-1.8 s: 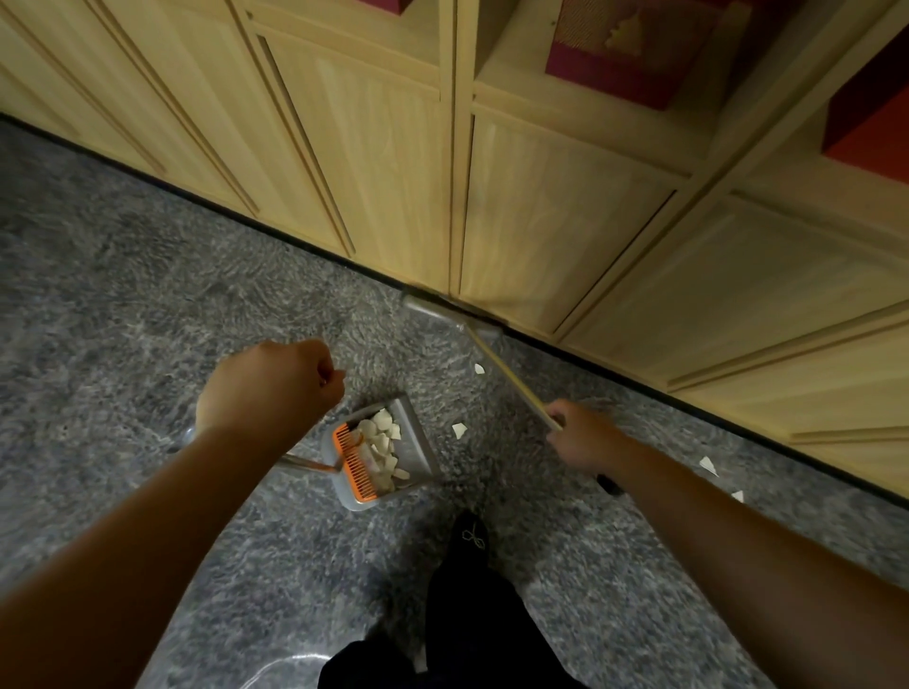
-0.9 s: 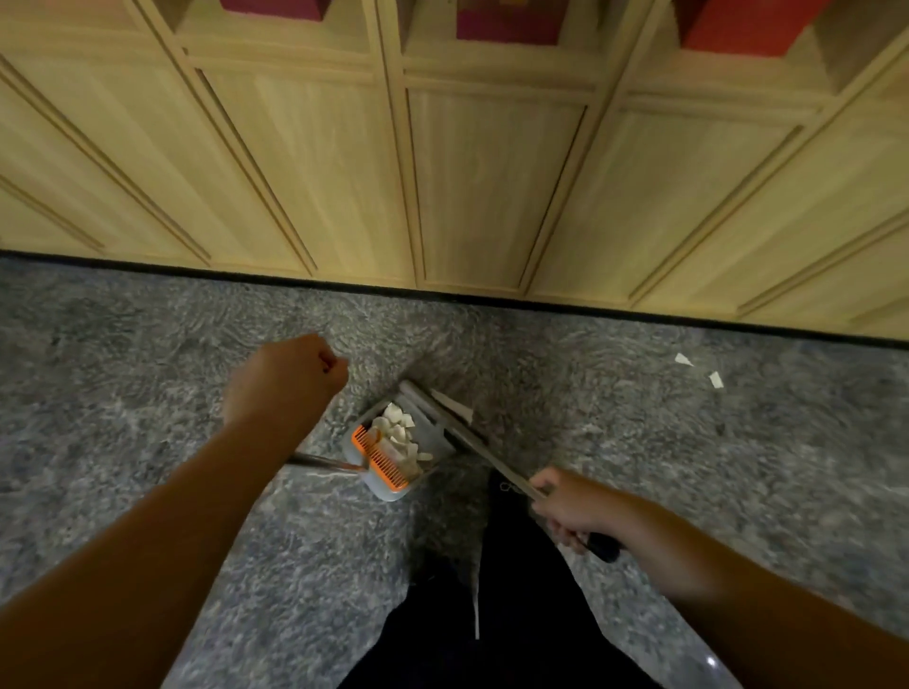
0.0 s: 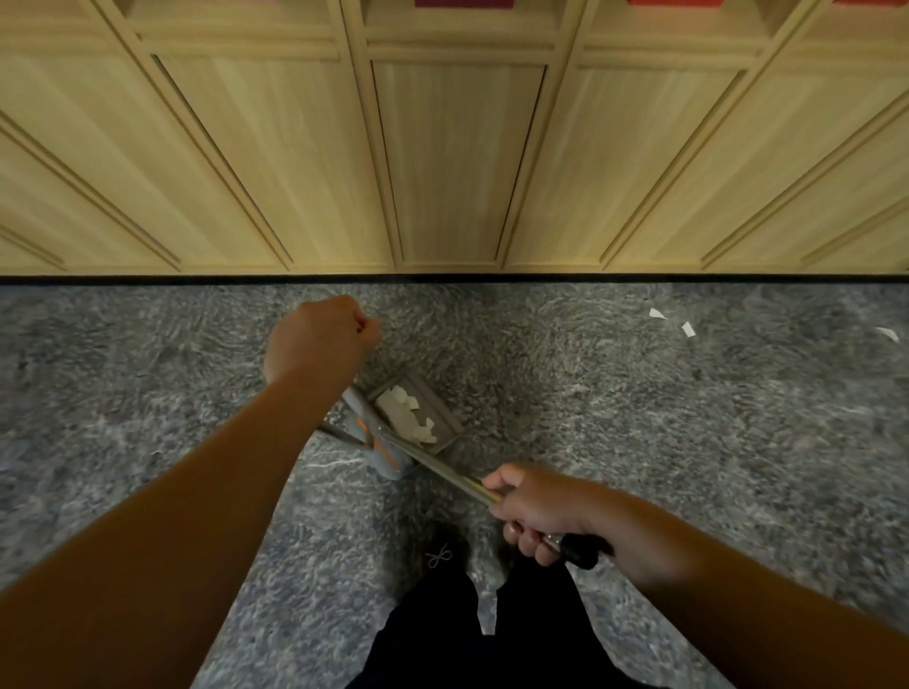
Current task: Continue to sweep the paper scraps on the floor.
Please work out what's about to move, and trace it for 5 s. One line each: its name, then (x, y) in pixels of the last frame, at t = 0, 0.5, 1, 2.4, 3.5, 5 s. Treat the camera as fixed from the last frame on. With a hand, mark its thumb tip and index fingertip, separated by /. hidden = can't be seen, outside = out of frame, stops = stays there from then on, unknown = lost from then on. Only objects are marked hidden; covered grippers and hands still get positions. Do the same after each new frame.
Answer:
gray long-handled dustpan with orange comb: (405, 423) (423, 426) (416, 439) (490, 406) (560, 408) (473, 451)
gray broom with metal handle: (426, 459) (440, 456) (472, 463) (591, 427) (705, 428) (528, 443)
large rectangular piece of paper: (402, 415) (408, 414) (449, 426) (554, 407) (625, 413) (479, 436)
left hand: (368, 314)/(353, 335) (383, 321)/(369, 337) (375, 327)/(356, 345) (428, 313)/(412, 330) (549, 309)/(527, 322) (446, 347)/(422, 361)
right hand: (495, 505)/(480, 483) (528, 506)/(508, 484) (566, 518)/(548, 496) (652, 471)/(640, 456) (791, 491)/(758, 479) (609, 493)/(592, 476)

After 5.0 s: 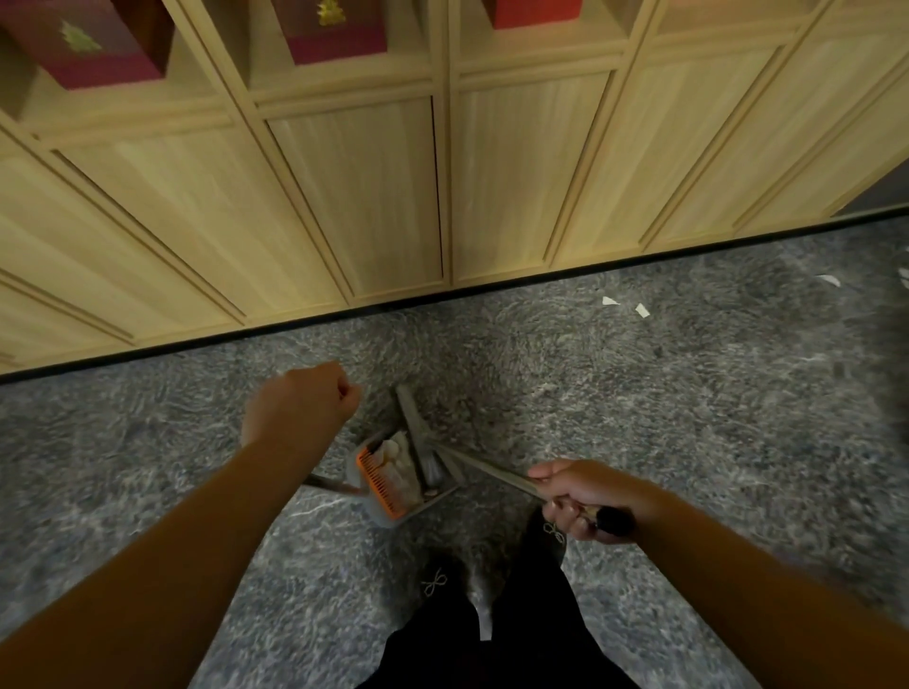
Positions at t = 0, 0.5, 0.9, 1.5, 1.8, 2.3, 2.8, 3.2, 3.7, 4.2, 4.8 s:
gray long-handled dustpan with orange comb: (399, 473) (424, 453) (562, 385) (725, 305) (733, 268) (722, 207) (715, 187) (714, 183) (792, 172) outside outside
gray broom with metal handle: (462, 455) (515, 433) (643, 385) (850, 326) (846, 307) (833, 244) (761, 221) (746, 237) (847, 216) outside outside
large rectangular piece of paper: (408, 457) (447, 440) (591, 373) (752, 301) (759, 267) (745, 209) (737, 186) (732, 182) hidden hidden hidden
left hand: (357, 378)/(336, 396) (363, 370)/(344, 390) (497, 311)/(481, 324) (674, 229)/(651, 240) (694, 191)/(680, 198) (712, 134)/(700, 141) (708, 120)/(696, 127) (710, 121)/(700, 128) (769, 103)/(752, 115) outside outside
right hand: (541, 489)/(528, 475) (583, 488)/(562, 471) (716, 463)/(697, 446) (907, 398)/(893, 378) (907, 371)/(880, 358) (870, 291)/(873, 280) (796, 262)/(787, 264) (810, 265)/(786, 275) (905, 266)/(883, 257) outside outside

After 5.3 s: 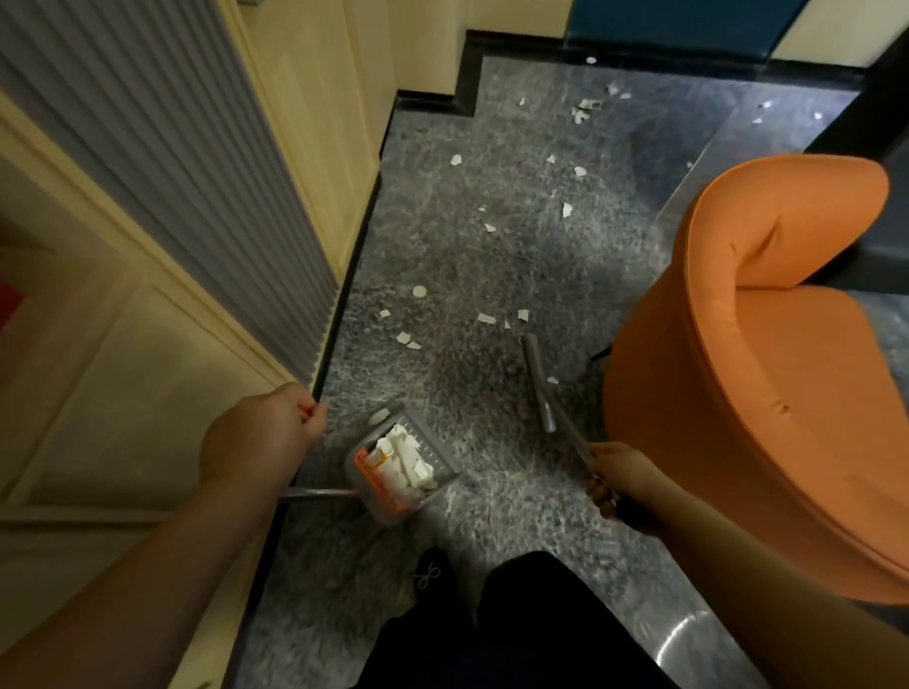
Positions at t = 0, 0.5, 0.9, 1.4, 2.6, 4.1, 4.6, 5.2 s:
gray long-handled dustpan with orange comb: (399, 465) (440, 356) (441, 298) (405, 312) (299, 439) (343, 329) (334, 362) (382, 233)
gray broom with metal handle: (554, 405) (572, 342) (526, 289) (470, 296) (374, 387) (396, 311) (379, 339) (421, 238)
round white paper scrap: (524, 341) (524, 341) (507, 341) (447, 361) (564, 236) stops
left hand: (325, 401)/(311, 415) (363, 315)/(353, 330) (362, 281)/(359, 294) (325, 300)/(321, 316) (200, 438)/(198, 456) (254, 325)/(250, 353) (250, 365)/(247, 385) (312, 236)/(312, 249)
right hand: (595, 468)/(584, 452) (582, 376)/(580, 382) (557, 321)/(551, 312) (511, 324)/(505, 317) (438, 378)/(420, 380) (462, 300)/(449, 312) (439, 318)/(425, 328) (478, 217)/(464, 235)

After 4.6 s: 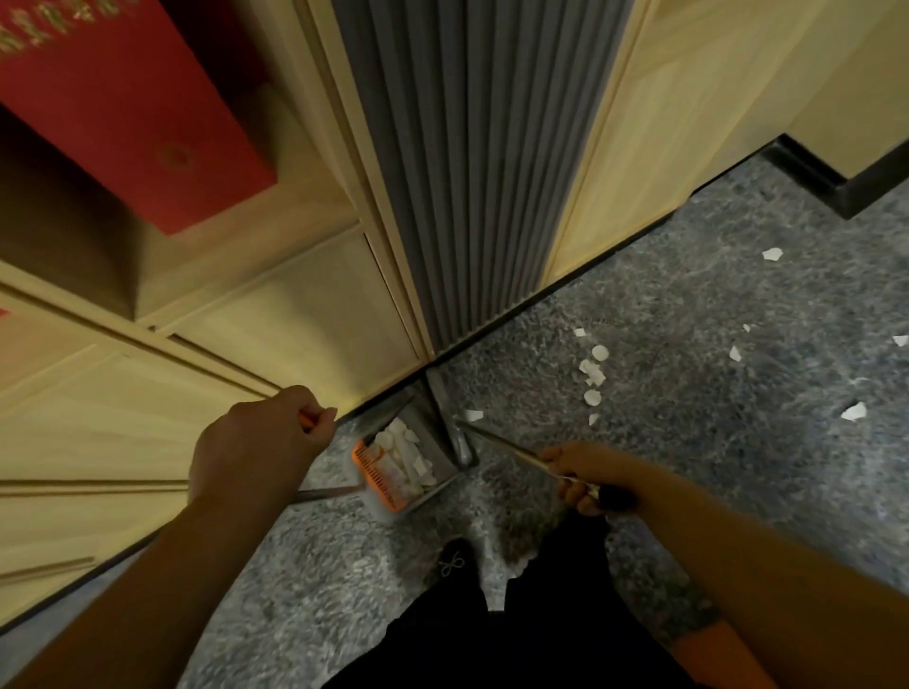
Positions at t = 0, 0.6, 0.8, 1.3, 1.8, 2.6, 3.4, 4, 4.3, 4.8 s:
gray long-handled dustpan with orange comb: (399, 460) (569, 364) (640, 334) (761, 278) (883, 240) outside outside outside outside outside
gray broom with metal handle: (483, 433) (622, 368) (671, 353) (790, 335) outside outside outside outside outside outside
round white paper scrap: (599, 352) (599, 352) (599, 352) (671, 348) (732, 343) (845, 334) (845, 334) outside outside outside
left hand: (332, 403)/(313, 421) (496, 316)/(482, 333) (561, 285)/(554, 301) (697, 227)/(685, 238) (826, 185)/(808, 195) outside/(907, 103) outside outside outside outside
right hand: (553, 473)/(531, 465) (706, 407)/(673, 404) (756, 395)/(720, 389) (870, 398)/(840, 375) outside outside outside outside outside outside

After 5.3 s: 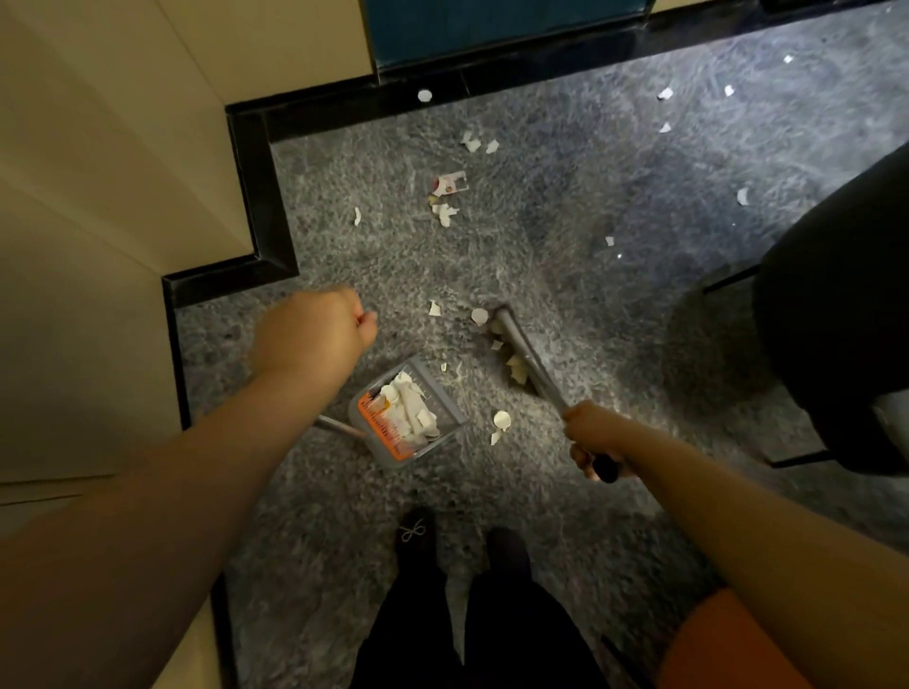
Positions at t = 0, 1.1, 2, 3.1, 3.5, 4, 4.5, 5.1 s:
gray long-handled dustpan with orange comb: (403, 413) (402, 455) (340, 522) (170, 487) (163, 398) (155, 360) (109, 368) (53, 407)
gray broom with metal handle: (537, 369) (513, 441) (456, 504) (385, 376) (416, 294) (391, 283) (274, 334) (177, 397)
round white paper scrap: (480, 315) (480, 315) (480, 315) (480, 315) (480, 315) (480, 315) (323, 352) hidden
round white paper scrap: (501, 419) (501, 419) (447, 470) hidden hidden hidden hidden hidden
left hand: (370, 311)/(352, 323) (312, 368)/(293, 380) (288, 473)/(264, 473) outside (10, 328)/outside (37, 288)/(17, 302) (5, 309)/outside outside
right hand: (573, 431)/(563, 419) (584, 529)/(568, 509) (501, 589)/(480, 566) (446, 428)/(432, 416) (463, 330)/(451, 326) (441, 317)/(438, 319) (322, 379)/(322, 380) (247, 438)/(257, 430)

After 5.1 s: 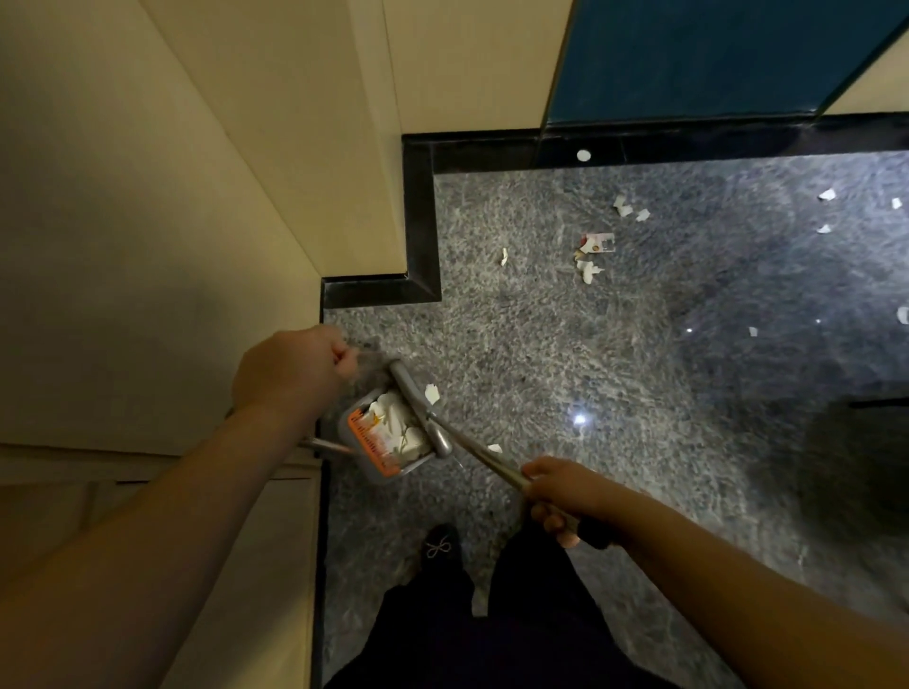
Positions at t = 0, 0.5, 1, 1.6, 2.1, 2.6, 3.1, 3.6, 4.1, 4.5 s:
gray long-handled dustpan with orange comb: (391, 430) (378, 442) (361, 433) (356, 441) (440, 447) (457, 451) (466, 409) (532, 280) (555, 174) (555, 120)
gray broom with metal handle: (454, 433) (504, 397) (428, 417) (477, 418) (577, 446) (516, 462) (541, 416) (643, 285) (697, 182) (704, 132)
left hand: (351, 345)/(333, 364) (318, 337)/(298, 352) (315, 334)/(296, 348) (294, 358)/(272, 369) (435, 382)/(411, 381) (441, 382)/(419, 381) (401, 328)/(381, 332) (465, 208)/(448, 216) (506, 99)/(489, 109) (526, 37)/(515, 40)
right hand: (533, 496)/(522, 484) (553, 464)/(542, 454) (483, 463)/(472, 461) (542, 488)/(526, 470) (614, 532)/(597, 516) (541, 546)/(531, 537) (595, 509)/(581, 488) (691, 357)/(673, 342) (741, 231)/(726, 225) (736, 177)/(733, 166)

